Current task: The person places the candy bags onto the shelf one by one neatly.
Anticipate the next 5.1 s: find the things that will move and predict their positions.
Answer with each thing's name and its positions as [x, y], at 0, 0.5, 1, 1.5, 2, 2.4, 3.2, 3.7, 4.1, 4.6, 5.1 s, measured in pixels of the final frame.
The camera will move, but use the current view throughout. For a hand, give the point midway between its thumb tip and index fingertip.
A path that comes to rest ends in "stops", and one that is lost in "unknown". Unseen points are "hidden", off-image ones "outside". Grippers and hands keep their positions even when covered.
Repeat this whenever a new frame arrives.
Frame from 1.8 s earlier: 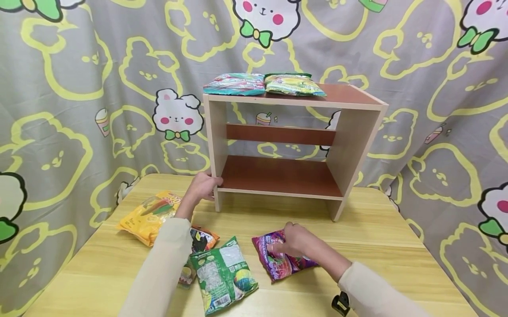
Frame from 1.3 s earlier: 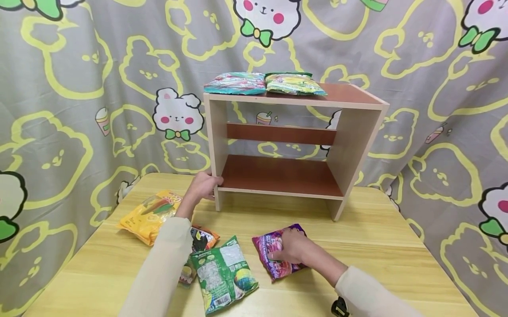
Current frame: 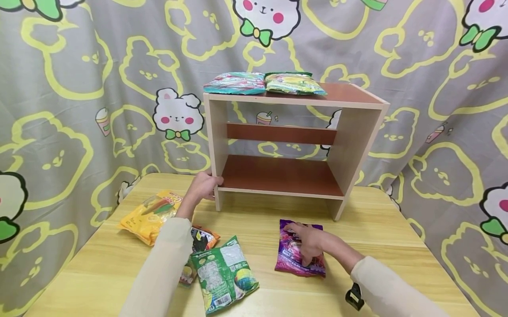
purple Fox's Berries candy bag: [301, 248] [301, 248] [301, 247] [303, 248] [305, 247] [307, 243] [306, 240] [304, 240] [304, 239] [306, 229] [312, 218]
right hand: [295, 250] [304, 229] [313, 248] [313, 247] [310, 241] [316, 230] [309, 230] [308, 230] [307, 227] [309, 218] [316, 208]

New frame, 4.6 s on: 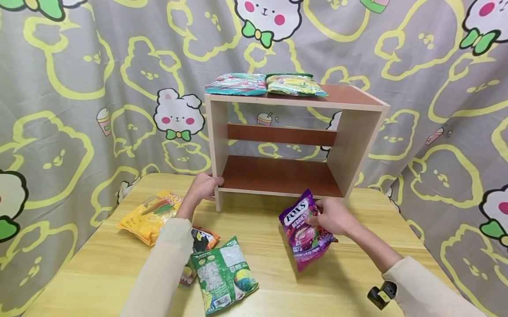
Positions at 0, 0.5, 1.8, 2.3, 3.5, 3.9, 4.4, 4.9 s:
purple Fox's Berries candy bag: [306, 230] [312, 219] [330, 162] [343, 131] [372, 99] [371, 100] [370, 97] [366, 96]
right hand: [309, 219] [316, 209] [337, 145] [353, 109] [393, 83] [389, 88] [390, 82] [383, 98]

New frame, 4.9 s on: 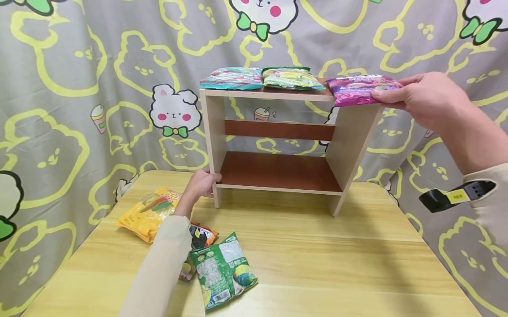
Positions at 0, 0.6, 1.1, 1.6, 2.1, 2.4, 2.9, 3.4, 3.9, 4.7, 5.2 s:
purple Fox's Berries candy bag: [364, 89] [358, 87] [355, 87] [352, 86] stops
right hand: [381, 91] [384, 88] [364, 89] [356, 101] [353, 99] [350, 98] [349, 99] [368, 93] [369, 139] [346, 183] [341, 188]

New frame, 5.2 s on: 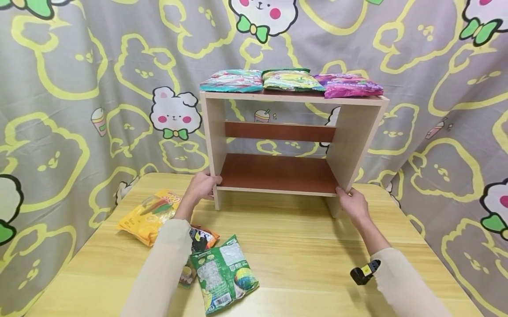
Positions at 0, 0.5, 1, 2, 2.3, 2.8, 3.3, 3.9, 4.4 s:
left hand: [220, 176] [220, 177] [220, 178] [216, 185] [209, 191] [164, 189] [155, 199] [151, 205] [148, 207]

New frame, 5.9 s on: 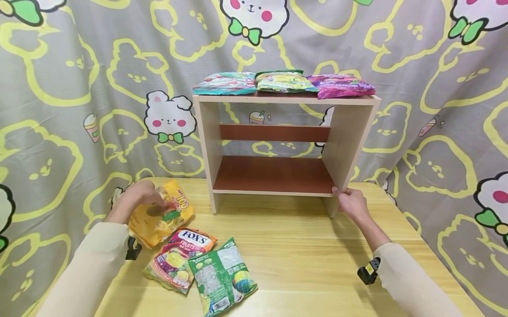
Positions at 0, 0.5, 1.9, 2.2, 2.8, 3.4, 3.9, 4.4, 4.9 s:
yellow candy bag: [160, 214] [161, 213] [170, 206] [175, 210] [204, 216] [242, 189] [261, 177] [268, 176] [272, 176]
left hand: [157, 202] [162, 202] [172, 196] [177, 200] [206, 203] [239, 177] [251, 167] [257, 169] [261, 175]

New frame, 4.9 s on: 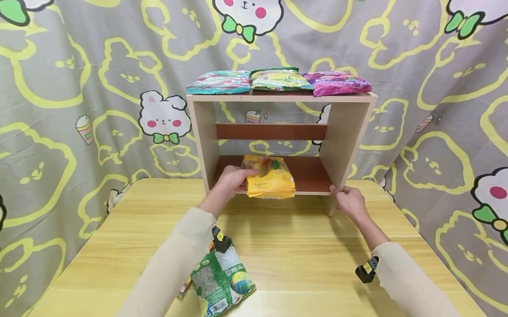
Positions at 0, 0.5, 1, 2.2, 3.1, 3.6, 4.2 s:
yellow candy bag: [268, 176] [273, 178] [273, 177] [272, 177] [283, 170] [295, 168] [306, 167]
left hand: [258, 174] [261, 179] [256, 178] [284, 190] [294, 182] [307, 180] [315, 181]

